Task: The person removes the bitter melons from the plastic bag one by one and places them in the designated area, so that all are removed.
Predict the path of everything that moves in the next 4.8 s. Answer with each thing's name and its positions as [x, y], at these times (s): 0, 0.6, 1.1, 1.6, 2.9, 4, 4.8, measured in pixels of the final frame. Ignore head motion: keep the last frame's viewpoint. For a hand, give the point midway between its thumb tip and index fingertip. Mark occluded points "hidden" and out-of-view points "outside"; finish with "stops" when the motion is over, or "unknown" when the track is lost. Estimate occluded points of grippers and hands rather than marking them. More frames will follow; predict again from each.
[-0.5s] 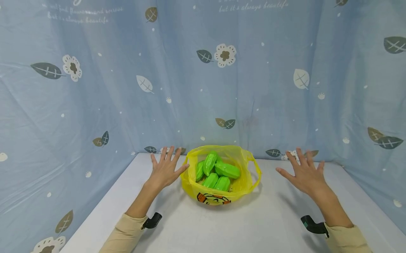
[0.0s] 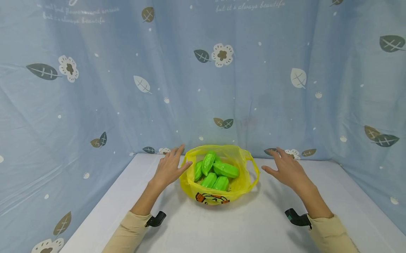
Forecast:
left hand: [186, 155] [190, 158] [191, 161] [190, 162] stops
right hand: [266, 161] [247, 162] [237, 164] [229, 166] [221, 169] stops

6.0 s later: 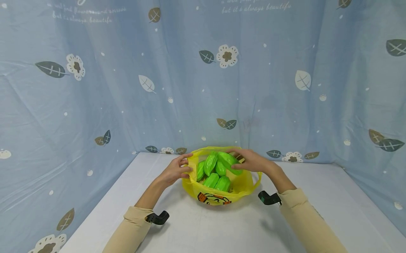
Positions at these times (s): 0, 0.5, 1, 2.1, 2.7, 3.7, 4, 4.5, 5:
green bitter melon: [230, 163] [237, 157] [248, 155] [267, 161] [268, 166] stops
right hand: [227, 161] [234, 155] [246, 152] [266, 157] [266, 161] stops

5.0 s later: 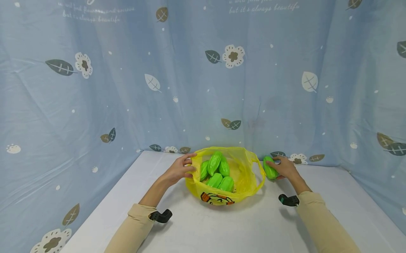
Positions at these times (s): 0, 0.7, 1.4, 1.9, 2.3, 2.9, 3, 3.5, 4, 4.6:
right hand: [270, 162] [271, 164] [274, 161] [269, 156] [264, 153] [255, 151] [253, 151] [245, 154] [236, 162] [227, 171]

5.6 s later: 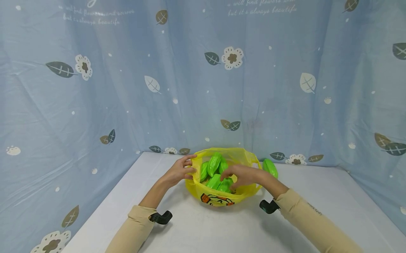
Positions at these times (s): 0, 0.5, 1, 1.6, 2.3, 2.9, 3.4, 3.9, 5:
green bitter melon: [225, 186] [225, 186] [226, 185] [227, 186] [227, 187] [228, 186] [229, 182] [233, 176] [252, 170]
right hand: [224, 187] [223, 189] [223, 192] [225, 193] [225, 192] [226, 191] [228, 183] [231, 178] [250, 171]

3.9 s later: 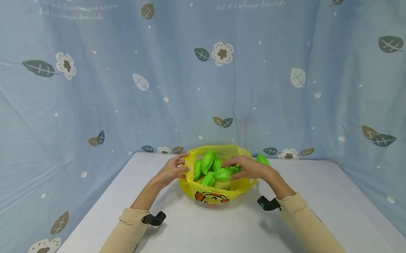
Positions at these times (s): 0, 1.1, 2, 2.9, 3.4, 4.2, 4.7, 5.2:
green bitter melon: [226, 174] [245, 167] [258, 162] [271, 162] [273, 161] [275, 160] [277, 162] [277, 165]
right hand: [224, 175] [243, 168] [257, 163] [270, 159] [272, 158] [277, 157] [278, 159] [279, 162]

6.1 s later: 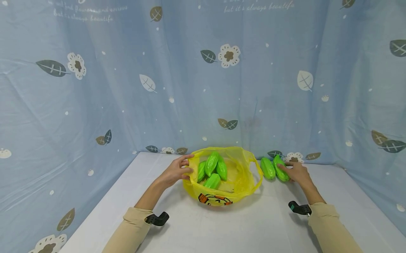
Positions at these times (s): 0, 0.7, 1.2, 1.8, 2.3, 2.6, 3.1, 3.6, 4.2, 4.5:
right hand: [284, 166] [284, 167] [285, 167] [287, 166] [288, 164] [286, 162] [280, 159] [274, 159] [264, 162] [260, 164]

